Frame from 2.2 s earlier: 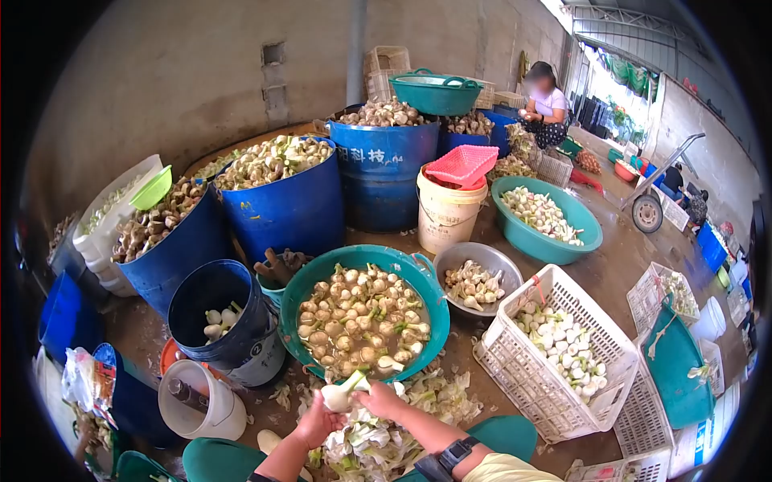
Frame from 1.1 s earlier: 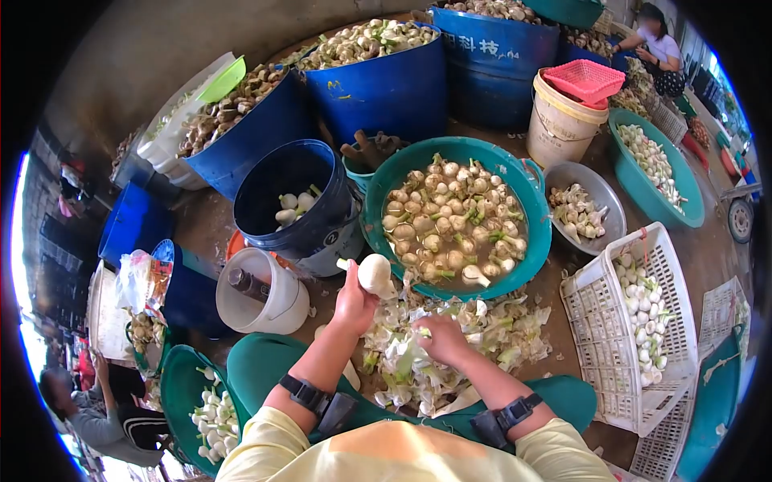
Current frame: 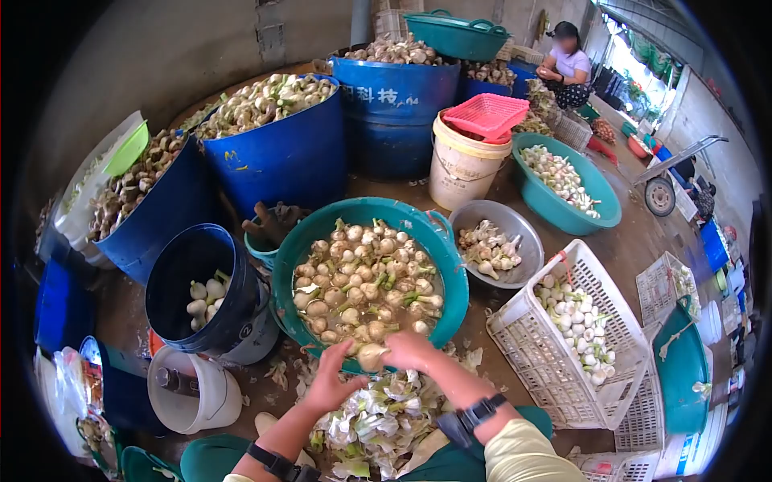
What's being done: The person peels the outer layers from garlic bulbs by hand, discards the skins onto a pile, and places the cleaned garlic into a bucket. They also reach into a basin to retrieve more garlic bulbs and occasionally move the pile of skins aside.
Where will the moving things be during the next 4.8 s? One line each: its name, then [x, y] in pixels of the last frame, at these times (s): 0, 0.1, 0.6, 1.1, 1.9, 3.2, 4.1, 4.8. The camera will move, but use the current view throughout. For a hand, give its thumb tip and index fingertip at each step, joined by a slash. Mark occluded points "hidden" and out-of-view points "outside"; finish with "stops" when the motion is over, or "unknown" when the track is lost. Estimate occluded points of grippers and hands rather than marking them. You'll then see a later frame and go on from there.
garlic bulb: [370, 357] [363, 377] [356, 396] [349, 405] [352, 413] [358, 413] [278, 324] hidden
left hand: [364, 377]/[348, 343] [375, 394]/[366, 358] [374, 416]/[351, 383] [336, 400]/[344, 386] [331, 423]/[356, 392] [369, 435]/[363, 403] [282, 333]/[267, 304] [367, 390]/[340, 352]
right hand: [384, 358]/[391, 351] [375, 372]/[382, 362] [376, 386]/[372, 382] [365, 398]/[358, 391] [403, 381]/[398, 374] [368, 386]/[368, 387] [375, 359]/[370, 356] [350, 373]/[346, 362]

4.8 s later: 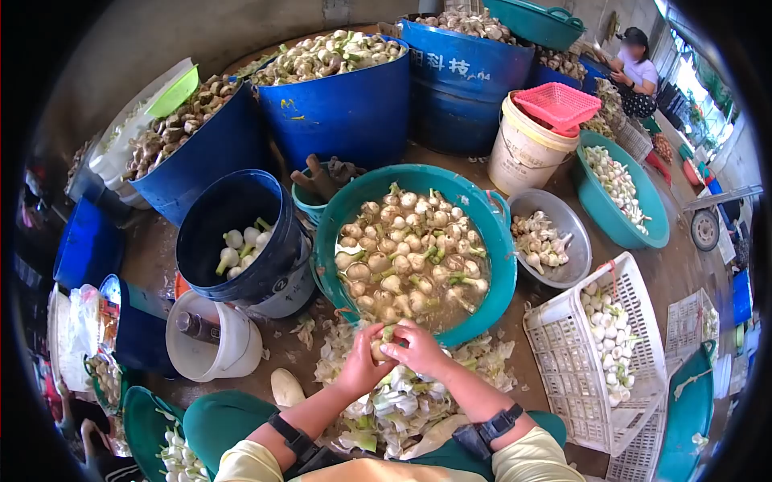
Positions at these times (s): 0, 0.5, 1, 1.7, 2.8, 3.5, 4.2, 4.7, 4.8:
garlic bulb: [382, 345] [386, 366] [377, 375] [395, 386] [390, 365] [651, 298] hidden hidden hidden
garlic bulb: hidden hidden hidden hidden hidden hidden [386, 351] [371, 349] [375, 355]
left hand: [400, 367]/[381, 324] [390, 377]/[383, 355] [392, 384]/[381, 362] [391, 398]/[380, 358] [385, 354]/[385, 349] [363, 366]/[361, 363] [385, 363]/[381, 340] [378, 371]/[375, 357] [368, 364]/[377, 360]
right hand: [386, 347]/[384, 334] [403, 359]/[396, 355] [399, 375]/[398, 372] [415, 369]/[421, 368] [393, 380]/[393, 331] [470, 298]/[465, 281] [398, 346]/[396, 333] [393, 366]/[386, 363] [392, 371]/[388, 364]

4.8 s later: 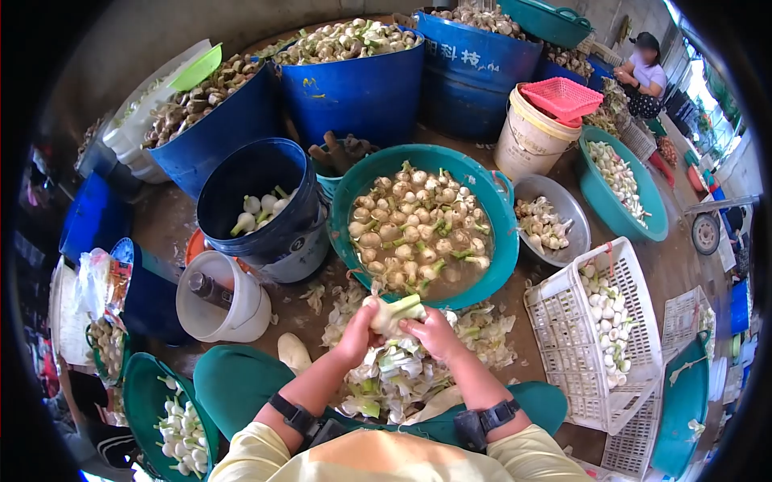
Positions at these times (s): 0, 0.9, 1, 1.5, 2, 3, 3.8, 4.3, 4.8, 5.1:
garlic bulb: [384, 316] [387, 317] [383, 316] [395, 330] [376, 323] [245, 221] stops
garlic bulb: hidden hidden hidden hidden hidden hidden [382, 313] [383, 324] [392, 340] [378, 330]
left hand: [382, 307]/[389, 308] [401, 331]/[395, 306] [401, 329]/[384, 301] [390, 341]/[407, 309] [364, 306]/[384, 306] [330, 250]/[333, 249] [390, 322]/[382, 305] [375, 321]/[387, 318] [393, 332]/[390, 324] [358, 307]/[372, 308]
right hand: [404, 317]/[399, 311] [452, 315]/[460, 293] [431, 316]/[437, 297] [421, 318]/[426, 315] [434, 317]/[430, 309] [421, 258]/[430, 261] [409, 318]/[400, 307] [395, 332]/[392, 323] [427, 308]/[420, 300] [420, 311]/[413, 307]

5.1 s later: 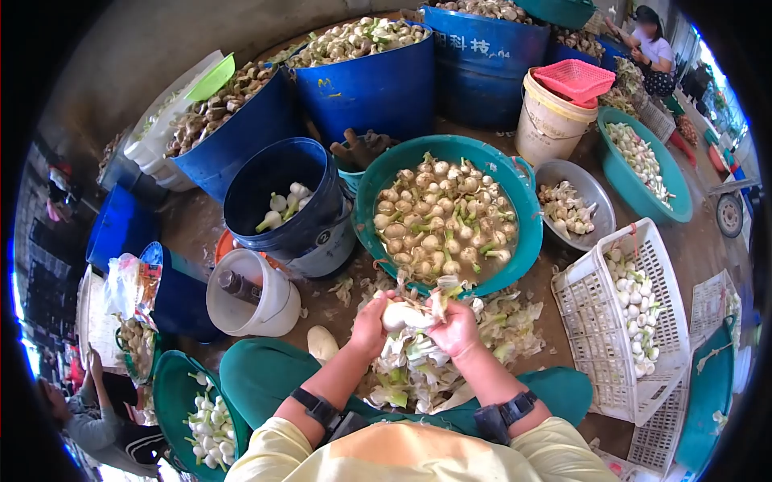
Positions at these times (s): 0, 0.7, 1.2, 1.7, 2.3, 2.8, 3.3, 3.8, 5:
garlic bulb: [402, 316] [316, 199] hidden hidden hidden hidden hidden hidden hidden
garlic bulb: hidden hidden [422, 266] [411, 301] [416, 315] [410, 317] [412, 322] [411, 292] [407, 276]
left hand: [382, 294]/[395, 295] [295, 189]/[299, 186] [413, 286]/[404, 247] [415, 319]/[411, 295] [420, 318]/[419, 303] [417, 333]/[412, 296] [403, 320]/[419, 301] [412, 299]/[414, 284] [407, 286]/[408, 266]
right hand: [443, 295]/[435, 292] [422, 282]/[417, 277] [436, 269]/[434, 259] [435, 290]/[429, 292] [437, 304]/[441, 302] [430, 313]/[434, 310] [468, 301]/[472, 300] [429, 286]/[434, 285] [451, 270]/[449, 270]

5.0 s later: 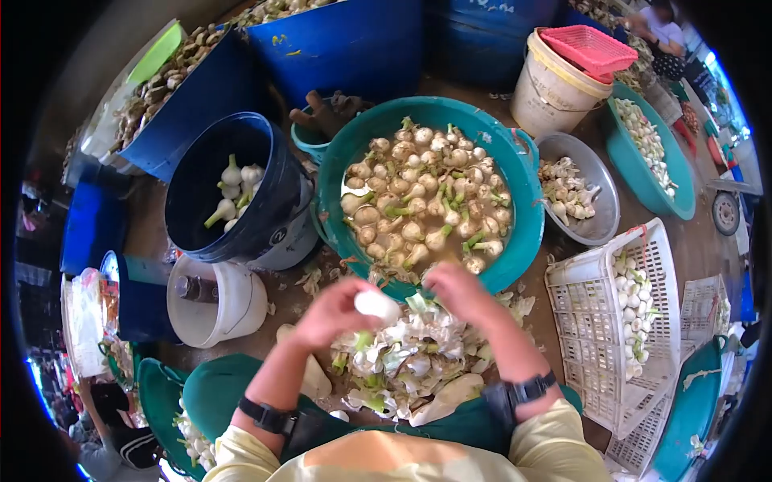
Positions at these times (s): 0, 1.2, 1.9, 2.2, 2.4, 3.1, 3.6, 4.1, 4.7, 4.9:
garlic bulb: hidden [378, 329] [378, 350] [383, 349] [382, 348] [386, 348] [202, 146] hidden hidden hidden
garlic bulb: hidden hidden hidden hidden hidden hidden hidden [389, 310] [376, 342] [368, 360]
left hand: [377, 324]/[378, 293] [380, 329]/[377, 309] [395, 361]/[373, 324] [402, 369]/[382, 326] [392, 360]/[372, 321] [375, 366]/[391, 327] [275, 230]/[284, 213] [398, 321]/[393, 297] [378, 340]/[379, 322] [384, 372]/[383, 337]
right hand: [434, 288]/[431, 287] [400, 329]/[395, 323] [400, 355]/[399, 346] [426, 338]/[431, 334] [402, 351]/[407, 347] [409, 338]/[413, 335] [449, 275]/[448, 269] [406, 308]/[401, 294] [397, 334]/[397, 326] [419, 327]/[412, 324]

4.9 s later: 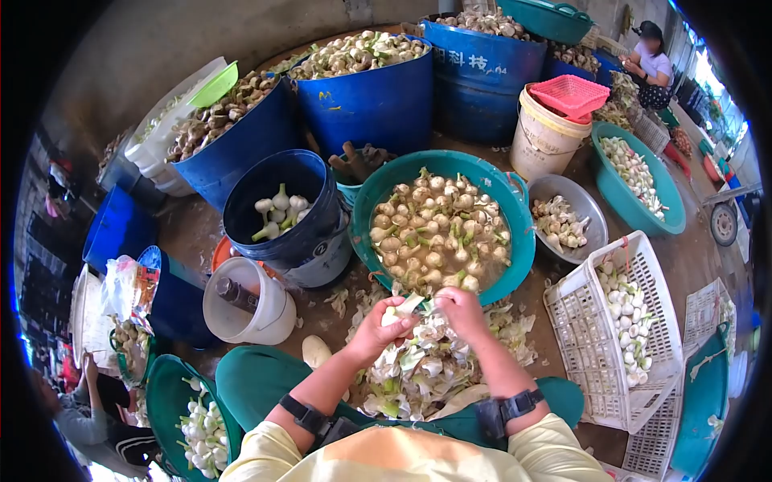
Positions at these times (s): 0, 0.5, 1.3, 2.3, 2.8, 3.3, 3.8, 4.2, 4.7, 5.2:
garlic bulb: [396, 318] [407, 323] [409, 316] [646, 268] hidden hidden hidden hidden hidden hidden
garlic bulb: hidden hidden hidden hidden [420, 275] [405, 303] [418, 321] [415, 329] [407, 314] [381, 310]
left hand: [408, 321]/[406, 306] [414, 336]/[409, 306] [412, 332]/[411, 303] [379, 321]/[365, 319] [412, 299]/[397, 268] [405, 302]/[405, 291] [415, 322]/[419, 314] [424, 345]/[415, 312] [399, 324]/[408, 300] [367, 290]/[388, 291]
right hand: [434, 302]/[429, 303] [434, 304]/[434, 300] [442, 309]/[436, 293] [521, 246]/[521, 238] [428, 281]/[420, 270] [426, 300]/[421, 295] [435, 304]/[427, 302] [445, 321]/[446, 310] [433, 312]/[431, 302] [430, 337]/[424, 332]

